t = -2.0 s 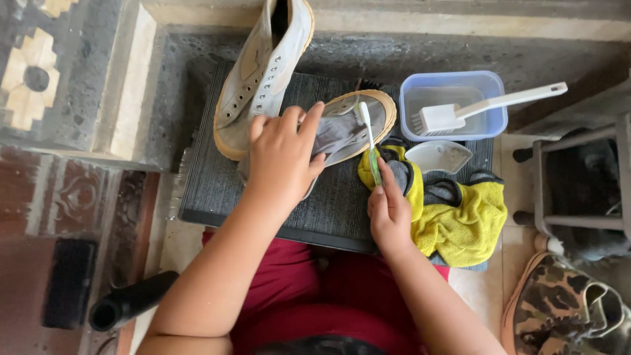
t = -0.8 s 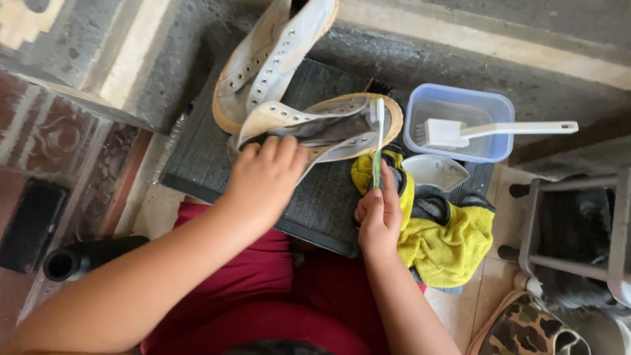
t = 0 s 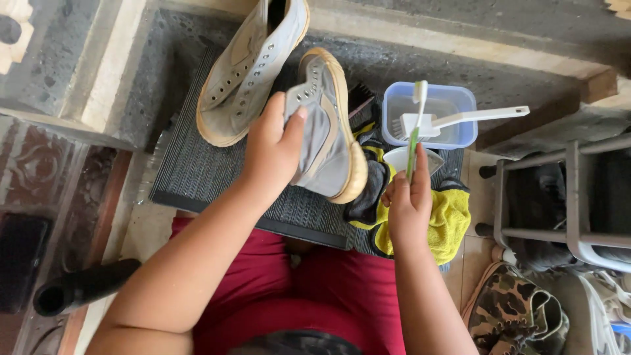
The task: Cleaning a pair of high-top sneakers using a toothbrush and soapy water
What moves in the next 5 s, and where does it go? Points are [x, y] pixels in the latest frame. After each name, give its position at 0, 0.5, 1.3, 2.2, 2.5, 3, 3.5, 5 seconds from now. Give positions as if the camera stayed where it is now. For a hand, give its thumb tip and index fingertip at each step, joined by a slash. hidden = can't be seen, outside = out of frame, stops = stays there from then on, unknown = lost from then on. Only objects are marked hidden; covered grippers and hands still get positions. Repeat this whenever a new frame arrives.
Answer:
grey high-top sneaker: [320, 126] [370, 81] [392, 55] [371, 83] [359, 90] [351, 96] [348, 88] [341, 93]
green and white toothbrush: [416, 130] [406, 145] [413, 121] [403, 127] [400, 132] [413, 130] [421, 128] [362, 130]
left hand: [299, 113]/[295, 100] [391, 119]/[331, 15] [334, 17]/[336, 14] [384, 87]/[365, 48] [367, 194]/[370, 148] [350, 186]/[316, 128] [347, 175]/[309, 124] [328, 95]/[310, 68]
right hand: [402, 179]/[422, 148] [403, 171]/[412, 147] [420, 147]/[419, 124] [400, 147]/[422, 122] [382, 164]/[396, 135] [421, 149]/[419, 139] [428, 143]/[427, 135] [372, 166]/[372, 149]

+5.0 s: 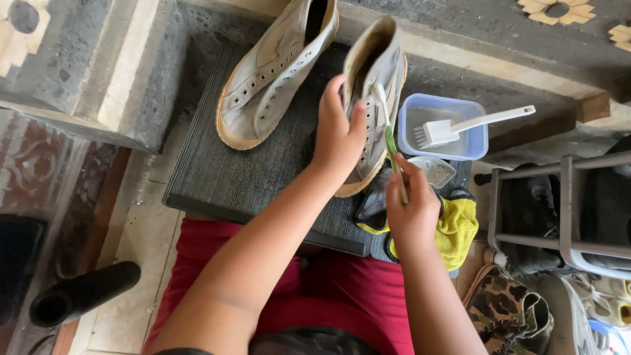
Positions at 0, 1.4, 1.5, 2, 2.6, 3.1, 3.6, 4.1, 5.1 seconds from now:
grey high-top sneaker: [373, 104] [373, 99] [371, 97] [371, 103] [366, 109] [343, 106] stops
green and white toothbrush: [390, 141] [375, 106] [373, 111] [378, 125] [371, 154] [353, 189] [350, 196] [348, 168] [419, 136]
left hand: [359, 104]/[343, 76] [363, 88]/[377, 88] [361, 86]/[372, 84] [361, 87]/[368, 95] [367, 107]/[360, 106] [348, 105]/[351, 99] [342, 104]/[346, 99] stops
right hand: [398, 176]/[399, 160] [369, 160]/[378, 123] [368, 167]/[376, 129] [369, 177]/[381, 140] [362, 205]/[373, 168] [344, 242]/[355, 207] [349, 251]/[353, 212] [344, 226]/[352, 185] [419, 170]/[422, 146]

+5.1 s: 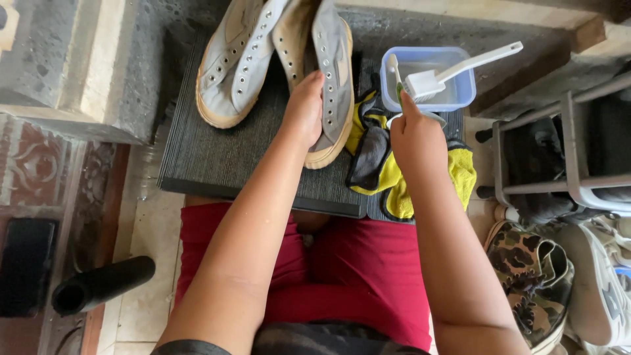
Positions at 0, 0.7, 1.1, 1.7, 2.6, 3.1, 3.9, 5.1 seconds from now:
grey high-top sneaker: [320, 74] [331, 75] [335, 75] [374, 88] [331, 89] [327, 95] [315, 98] [320, 100]
green and white toothbrush: [398, 87] [402, 93] [406, 86] [459, 115] [406, 136] [385, 102] [370, 103] [382, 97]
left hand: [321, 73]/[329, 69] [325, 81]/[332, 77] [347, 68]/[352, 69] [359, 55]/[362, 69] [311, 55]/[307, 74] [318, 110]/[307, 100] [268, 105]/[274, 87] [311, 134]/[295, 129]
right hand: [403, 120]/[404, 97] [408, 119]/[407, 99] [412, 132]/[413, 103] [430, 163]/[451, 137] [394, 181]/[405, 156] [376, 152]/[389, 126] [374, 150]/[377, 124] [383, 147]/[386, 121]

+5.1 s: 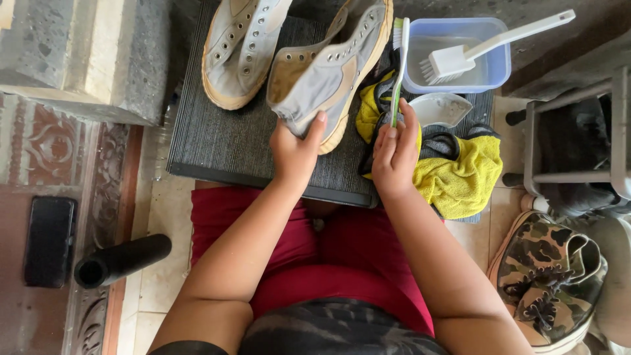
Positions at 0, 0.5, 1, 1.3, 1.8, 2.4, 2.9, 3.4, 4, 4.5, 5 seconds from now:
grey high-top sneaker: [330, 77] [344, 45] [348, 43] [349, 43] [330, 44] [326, 56] [328, 39] [329, 39] [330, 39] [330, 46] [327, 45]
green and white toothbrush: [399, 74] [387, 99] [363, 105] [385, 90] [405, 86] [378, 83] [373, 73] [395, 8] outside [388, 32] [383, 36]
left hand: [320, 116]/[303, 110] [299, 71]/[311, 71] [292, 79]/[321, 78] [298, 81]/[329, 81] [317, 96]/[311, 92] [310, 97]/[303, 86] [308, 91]/[296, 90] [306, 96]/[295, 81] [302, 98]/[295, 86] [301, 98]/[295, 88] [298, 98]/[290, 85]
right hand: [398, 130]/[403, 101] [385, 142]/[396, 115] [380, 147]/[373, 121] [394, 139]/[394, 110] [402, 140]/[411, 111] [386, 136]/[385, 105] [377, 123]/[383, 88] [393, 67]/[407, 21] [388, 59]/[397, 18] [385, 92]/[392, 52] [379, 92]/[388, 58]

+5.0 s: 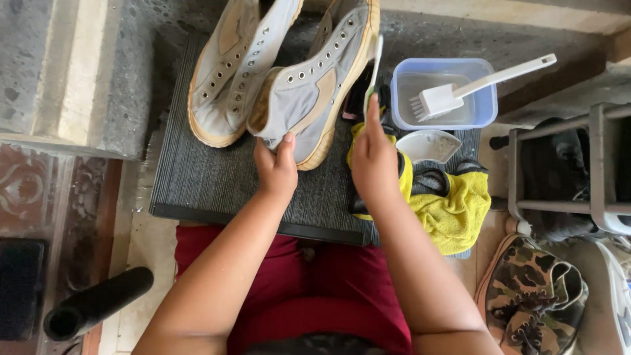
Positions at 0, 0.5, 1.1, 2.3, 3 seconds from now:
grey high-top sneaker: [317, 84] [320, 83] [338, 85] [349, 90] [343, 91]
green and white toothbrush: [374, 79] [420, 123] [423, 119] [410, 128] [413, 134]
left hand: [288, 136]/[279, 122] [297, 134]/[282, 120] [330, 151]/[298, 123] [341, 174]/[316, 122] [330, 163]/[322, 128]
right hand: [370, 133]/[378, 100] [409, 158]/[424, 124] [422, 137]/[424, 119] [414, 142]/[413, 133] [410, 145]/[412, 136]

